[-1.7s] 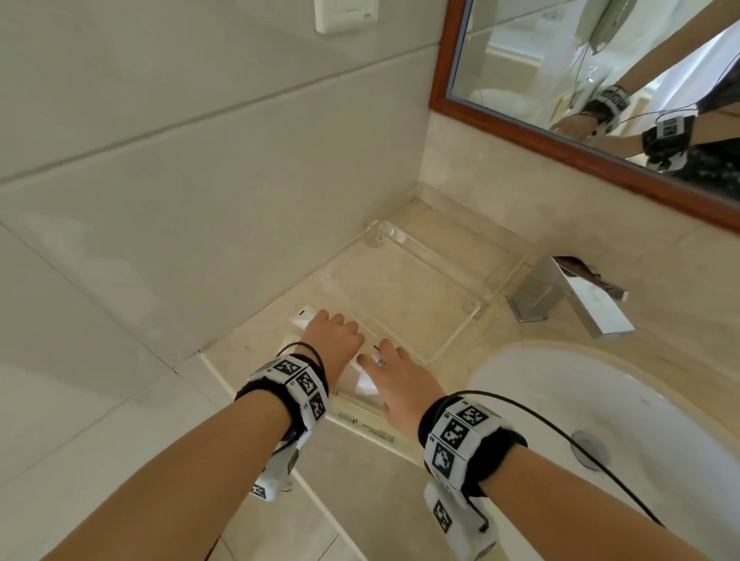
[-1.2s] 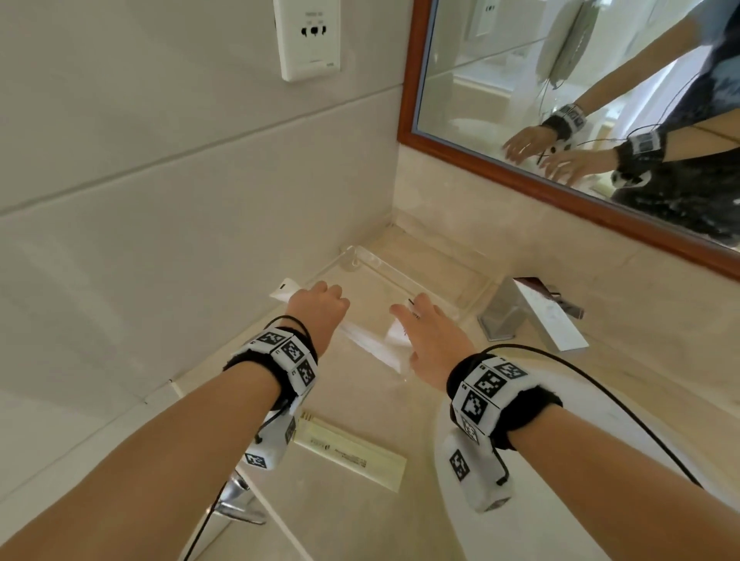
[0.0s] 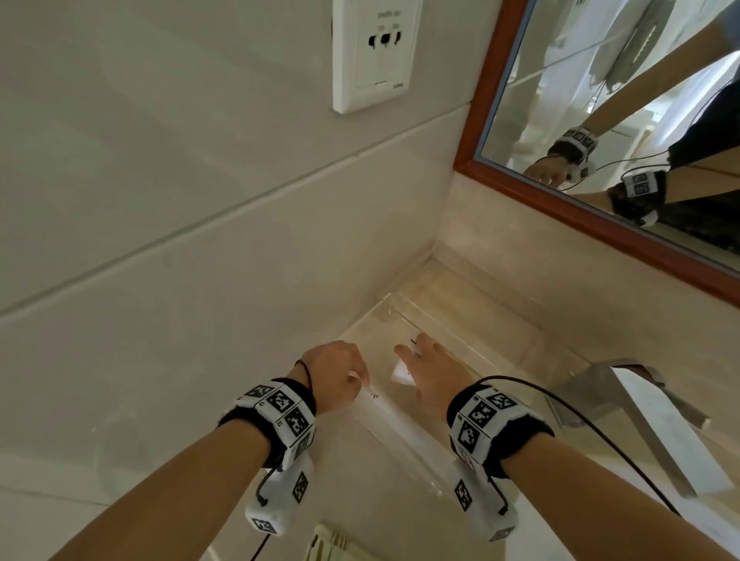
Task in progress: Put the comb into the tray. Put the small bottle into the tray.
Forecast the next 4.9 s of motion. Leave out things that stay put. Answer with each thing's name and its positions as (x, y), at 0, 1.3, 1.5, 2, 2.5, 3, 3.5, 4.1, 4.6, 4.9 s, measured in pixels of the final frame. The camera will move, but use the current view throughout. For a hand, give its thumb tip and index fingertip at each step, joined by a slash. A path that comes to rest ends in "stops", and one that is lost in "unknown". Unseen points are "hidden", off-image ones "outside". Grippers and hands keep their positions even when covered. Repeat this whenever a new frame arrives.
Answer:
small white printed sachet: (405, 370) (452, 383) (452, 382) (459, 389) stops
long cream striped packet: (353, 553) (353, 553) (353, 553) (353, 553) (370, 551) (399, 436) (404, 395) (412, 404) (409, 400) (443, 427)
left hand: (354, 375)/(371, 382) (378, 384)/(391, 390) (372, 385)/(387, 390) (322, 455)/(342, 424) (279, 498)/(299, 481) (307, 401)/(326, 386) (358, 352)/(373, 336) (372, 352)/(388, 328) (375, 351)/(391, 336) (410, 325)/(427, 318)
right hand: (421, 380)/(396, 347) (463, 419)/(435, 388) (462, 419)/(435, 388) (420, 502)/(378, 458) outside/(350, 539) (423, 483)/(395, 418) (418, 412)/(398, 357) (439, 416)/(413, 390) (436, 408)/(411, 384) (471, 367)/(452, 343)

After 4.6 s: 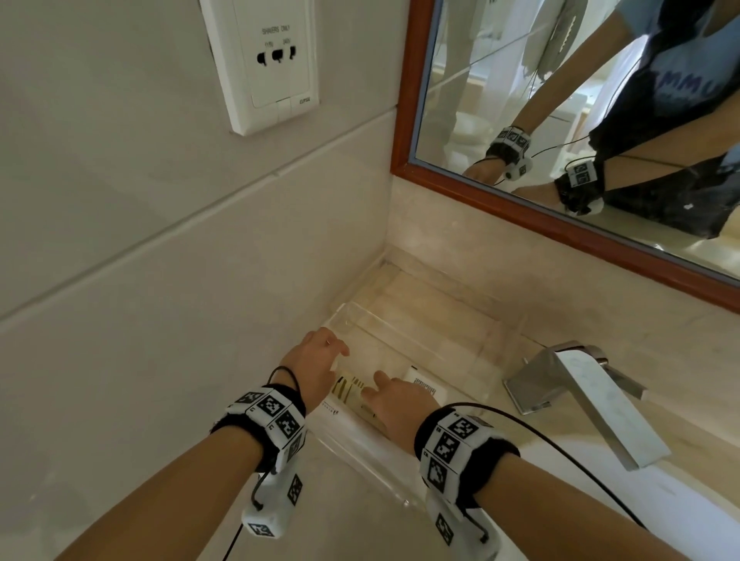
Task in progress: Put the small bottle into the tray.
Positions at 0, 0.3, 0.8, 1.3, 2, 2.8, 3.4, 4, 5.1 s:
long white comb packet: hidden hidden outside outside outside outside outside (490, 411) (369, 442)
small round cream bottle: hidden hidden hidden hidden outside outside outside (433, 451) (326, 368)
left hand: (332, 365)/(348, 348) (361, 337)/(378, 326) (595, 377)/(615, 364) outside outside outside outside (437, 456)/(430, 413) (328, 372)/(328, 345)
right hand: (397, 415)/(371, 394) (423, 372)/(404, 349) (687, 447)/(656, 406) outside outside outside outside (523, 475)/(481, 404) (375, 450)/(364, 433)

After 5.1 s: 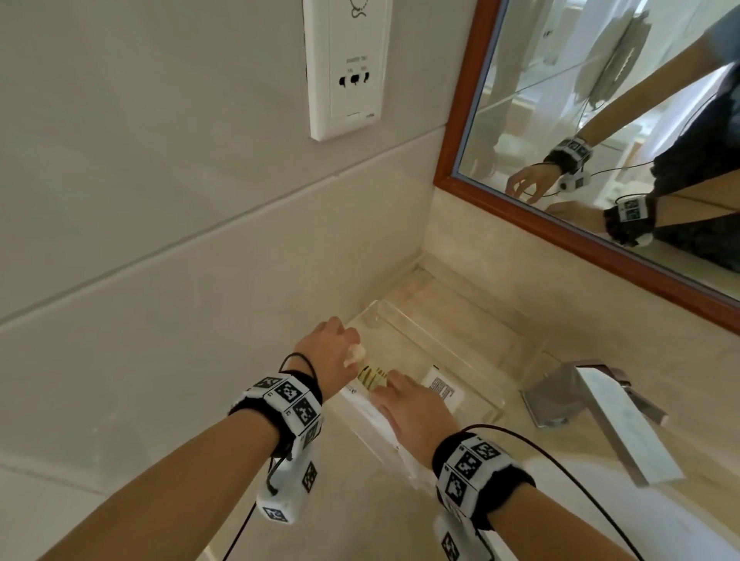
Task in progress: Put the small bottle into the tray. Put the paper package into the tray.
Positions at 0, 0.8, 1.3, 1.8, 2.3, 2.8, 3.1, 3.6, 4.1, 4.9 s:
small round cream bottle: (356, 353) (377, 365) (378, 370) (374, 371) stops
left hand: (357, 357)/(359, 334) (383, 369)/(381, 348) (385, 368)/(378, 350) (397, 363)/(397, 345) (562, 447)/(556, 418) outside outside outside outside outside
right hand: (392, 435)/(383, 418) (378, 419)/(384, 411) (389, 424)/(387, 416) (424, 414)/(413, 403) (601, 517)/(577, 483) outside outside outside outside outside

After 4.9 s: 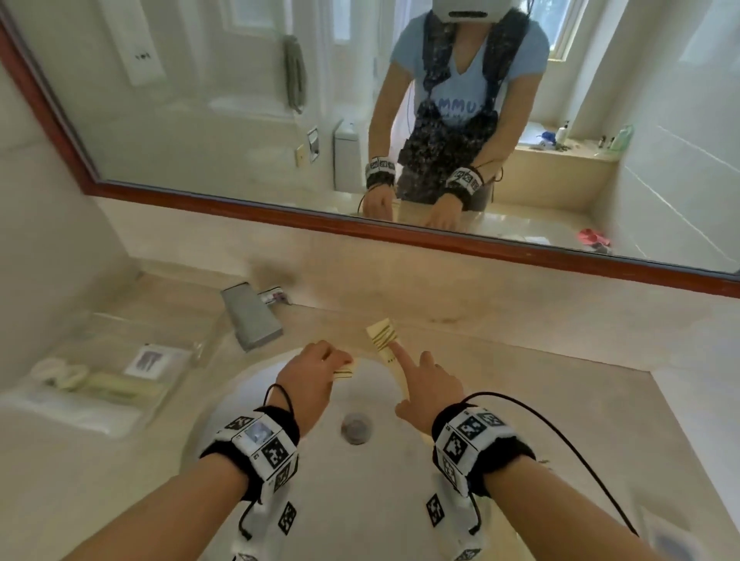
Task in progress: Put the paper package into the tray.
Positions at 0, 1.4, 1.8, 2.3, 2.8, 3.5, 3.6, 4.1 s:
cream striped paper package: (340, 369) (20, 376) (46, 369) (67, 364) (79, 350) (96, 340) (98, 341) (99, 346)
long cream striped packet: (394, 362) (102, 384) (103, 384) (105, 388) stops
left hand: (312, 395)/(345, 371) (3, 387)/(20, 363) (20, 379)/(43, 354) (34, 384)/(64, 352) (53, 372)/(63, 351) (94, 343)/(107, 361) (96, 344)/(107, 358) (80, 347)/(89, 334)
right hand: (403, 399)/(391, 336) (131, 397)/(105, 370) (124, 397)/(105, 373) (123, 388)/(103, 373) (135, 376)/(120, 368) (140, 374)/(129, 371) (137, 372)/(128, 370) (131, 365)/(122, 355)

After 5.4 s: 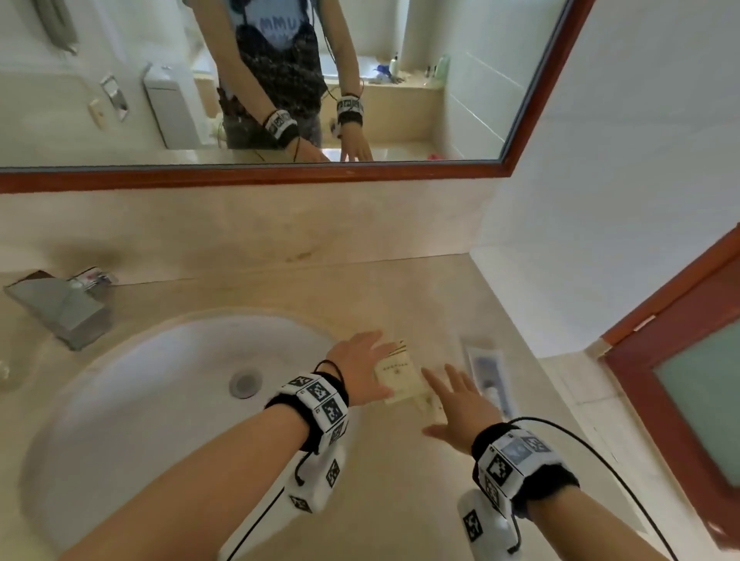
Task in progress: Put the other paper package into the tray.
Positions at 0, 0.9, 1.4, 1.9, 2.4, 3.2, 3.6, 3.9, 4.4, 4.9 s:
cream striped paper package: (397, 371) (386, 359) (230, 339) outside outside outside outside outside outside outside
left hand: (393, 389)/(395, 337) (393, 380)/(409, 356) (220, 355)/(236, 332) outside outside outside outside outside outside outside
right hand: (420, 425)/(420, 362) (452, 407)/(420, 348) (303, 353)/(271, 336) (30, 404)/outside outside outside outside outside outside outside

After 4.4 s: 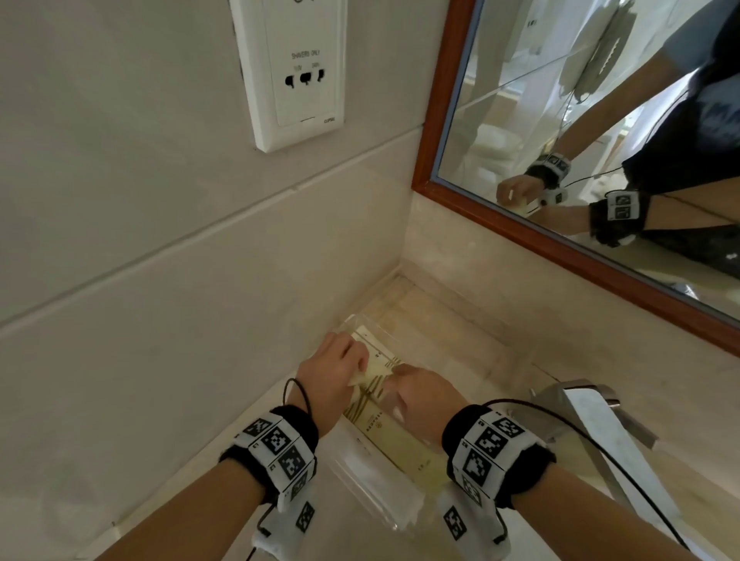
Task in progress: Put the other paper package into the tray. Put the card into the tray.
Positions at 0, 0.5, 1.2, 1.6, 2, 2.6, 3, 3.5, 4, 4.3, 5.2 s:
left hand: (342, 391)/(360, 369) (378, 396)/(381, 365) (353, 371)/(374, 355) (350, 372)/(372, 356) (431, 418)/(448, 401) outside outside outside outside outside outside/(515, 537)
right hand: (395, 388)/(388, 390) (395, 392)/(389, 394) (396, 412)/(362, 377) (392, 409)/(371, 383) (486, 437)/(469, 412) outside outside outside outside outside outside/(620, 526)

